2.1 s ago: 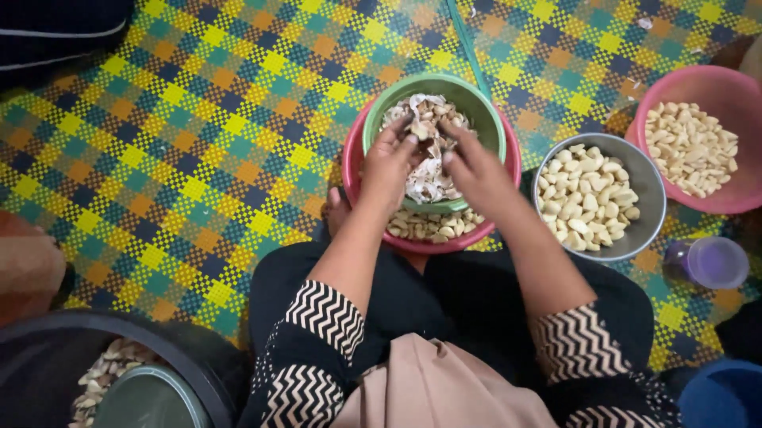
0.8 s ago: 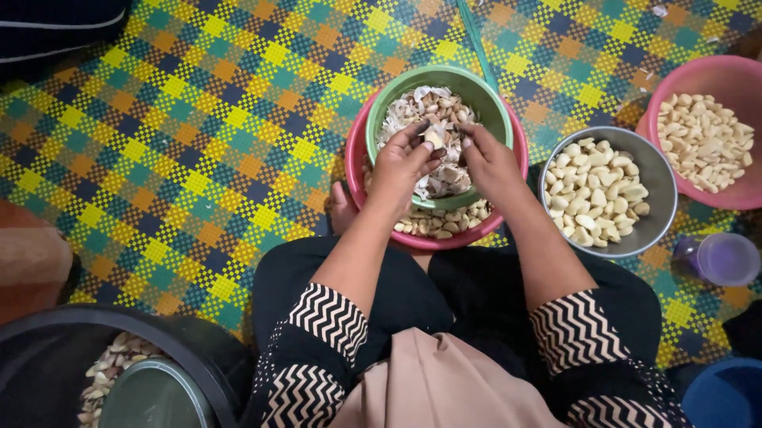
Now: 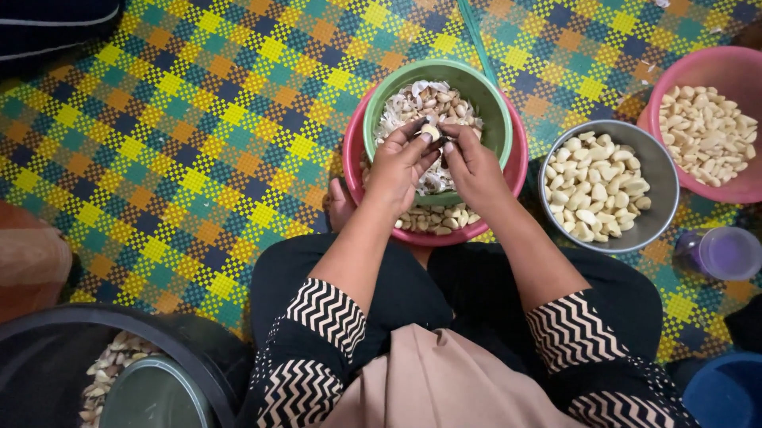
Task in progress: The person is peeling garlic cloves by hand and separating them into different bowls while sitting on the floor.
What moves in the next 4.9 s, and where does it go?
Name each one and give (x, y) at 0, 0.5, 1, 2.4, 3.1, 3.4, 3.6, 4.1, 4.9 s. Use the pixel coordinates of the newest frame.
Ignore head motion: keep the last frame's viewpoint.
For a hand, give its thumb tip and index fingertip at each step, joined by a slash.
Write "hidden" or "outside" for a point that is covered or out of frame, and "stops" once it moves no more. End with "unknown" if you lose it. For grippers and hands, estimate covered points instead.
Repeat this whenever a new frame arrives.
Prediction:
garlic clove: hidden hidden hidden hidden (430, 142) (429, 125) (427, 122) (432, 126) (436, 129)
left hand: (425, 137)/(423, 123) (419, 138)/(411, 120) (422, 141)/(420, 125) (434, 154)/(429, 128) (428, 152)/(425, 130) (426, 135)/(419, 113) (426, 131)/(420, 108) (431, 135)/(426, 112) (437, 138)/(433, 118)
right hand: (448, 148)/(439, 129) (265, 292)/(238, 280) (456, 158)/(446, 137) (467, 153)/(464, 143) (555, 154)/(563, 141) (447, 148)/(446, 112) (441, 150)/(440, 116) (445, 149)/(442, 118) (459, 147)/(449, 126)

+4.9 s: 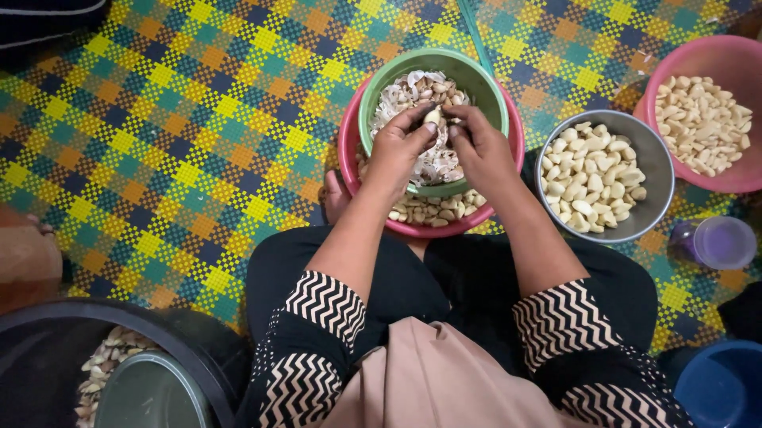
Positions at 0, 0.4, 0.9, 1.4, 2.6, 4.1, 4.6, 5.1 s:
left hand: (434, 126)/(430, 106) (434, 128)/(431, 105) (434, 127)/(433, 107) (434, 128)/(432, 108) (436, 130)/(433, 110) (432, 135)/(429, 119) (414, 130)/(416, 112) (424, 131)/(421, 106)
right hand: (455, 134)/(445, 113) (450, 140)/(447, 115) (449, 138)/(444, 114) (462, 132)/(453, 114) (468, 130)/(455, 115) (457, 141)/(449, 124) (482, 195)/(470, 188) (455, 134)/(447, 111)

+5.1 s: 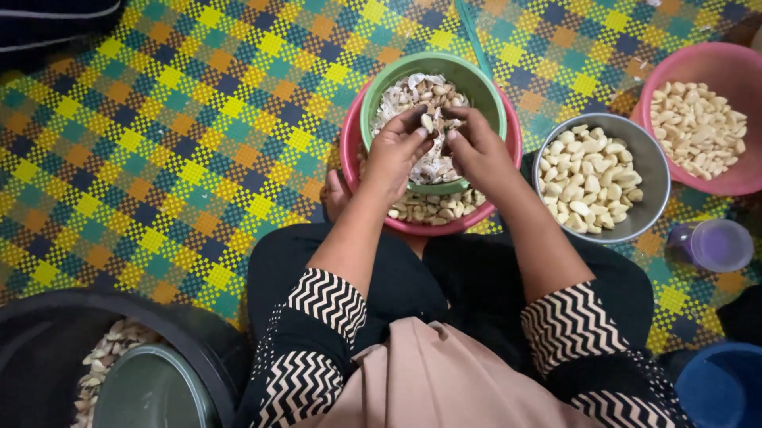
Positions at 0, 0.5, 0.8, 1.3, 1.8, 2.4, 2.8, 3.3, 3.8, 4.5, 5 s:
small dark knife: (446, 124) (440, 132) (441, 131) (458, 126) (447, 128) (447, 126) (458, 128) (590, 138) (560, 129) (503, 130) (465, 128)
garlic clove: (427, 122) (428, 124) (432, 124) (432, 126) (434, 127) (432, 129) (439, 134) hidden hidden hidden hidden
left hand: (424, 132)/(422, 108) (432, 133)/(424, 113) (434, 133)/(428, 112) (427, 132)/(426, 113) (429, 132)/(430, 113) (424, 130)/(429, 112) (432, 147)/(427, 111) (399, 141)/(397, 108) (480, 142)/(470, 109) (375, 122)/(380, 123) (407, 126)/(406, 100)
right hand: (455, 135)/(447, 112) (455, 135)/(442, 121) (457, 133)/(445, 120) (465, 133)/(458, 108) (454, 138)/(444, 120) (459, 135)/(449, 120) (449, 141)/(455, 118) (577, 152)/(591, 105) (547, 139)/(564, 106) (488, 144)/(497, 122) (465, 141)/(460, 122)

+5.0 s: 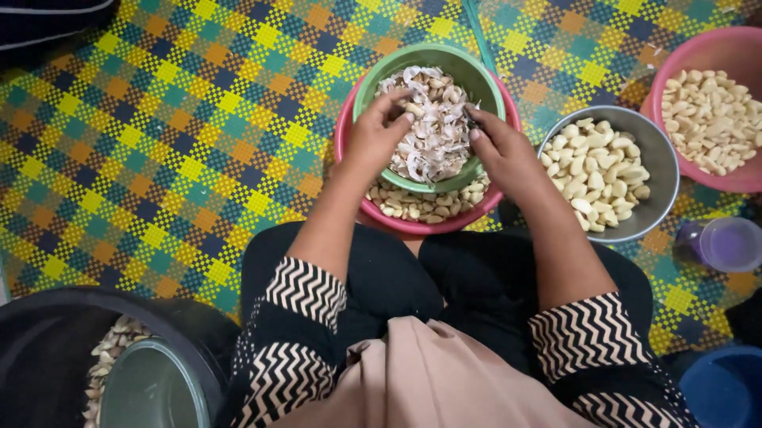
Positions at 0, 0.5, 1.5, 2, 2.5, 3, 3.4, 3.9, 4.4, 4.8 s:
small dark knife: (472, 124) (438, 141) (458, 124) (454, 138) (446, 132) (444, 132) (444, 132) (437, 139) stops
garlic clove: (411, 111) (429, 124) (428, 120) (419, 119) (435, 125) (434, 128) (430, 126) stops
left hand: (410, 121)/(410, 93) (425, 129)/(424, 110) (428, 132)/(421, 103) (416, 121)/(421, 105) (427, 134)/(429, 112) (429, 136)/(430, 113) (423, 130)/(428, 112) (419, 128)/(421, 113) (423, 134)/(426, 114) (423, 134)/(425, 114)
right hand: (472, 138)/(466, 117) (454, 150)/(441, 119) (471, 139)/(459, 113) (462, 146)/(450, 127) (453, 153)/(447, 123) (450, 152)/(445, 125) (455, 148)/(444, 124) (444, 159)/(437, 133) stops

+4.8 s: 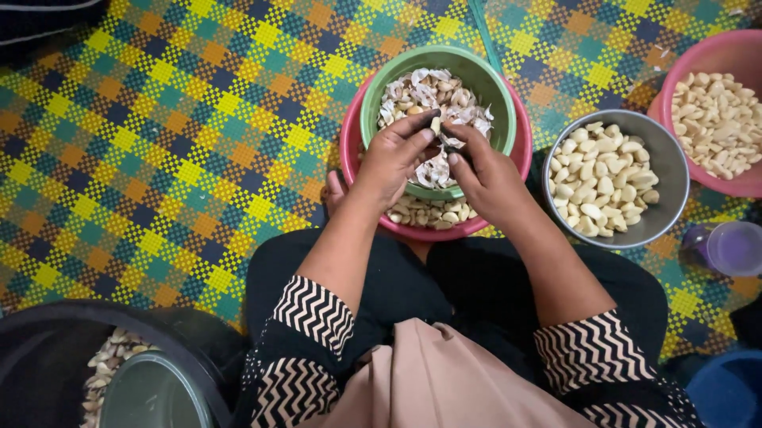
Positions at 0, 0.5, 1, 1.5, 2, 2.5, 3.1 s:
small dark knife: (444, 137) (448, 142) (450, 142) (453, 137) (473, 123) (477, 134) (471, 144)
left hand: (430, 133)/(431, 113) (430, 134)/(433, 114) (431, 133)/(438, 117) (420, 126)/(434, 122) (434, 143)/(421, 98) (361, 164)/(349, 138) (404, 108)/(407, 107)
right hand: (451, 163)/(445, 131) (455, 162)/(449, 129) (457, 160)/(448, 132) (467, 148)/(453, 132) (475, 134)/(472, 114) (461, 147)/(474, 140) (466, 160)/(466, 134)

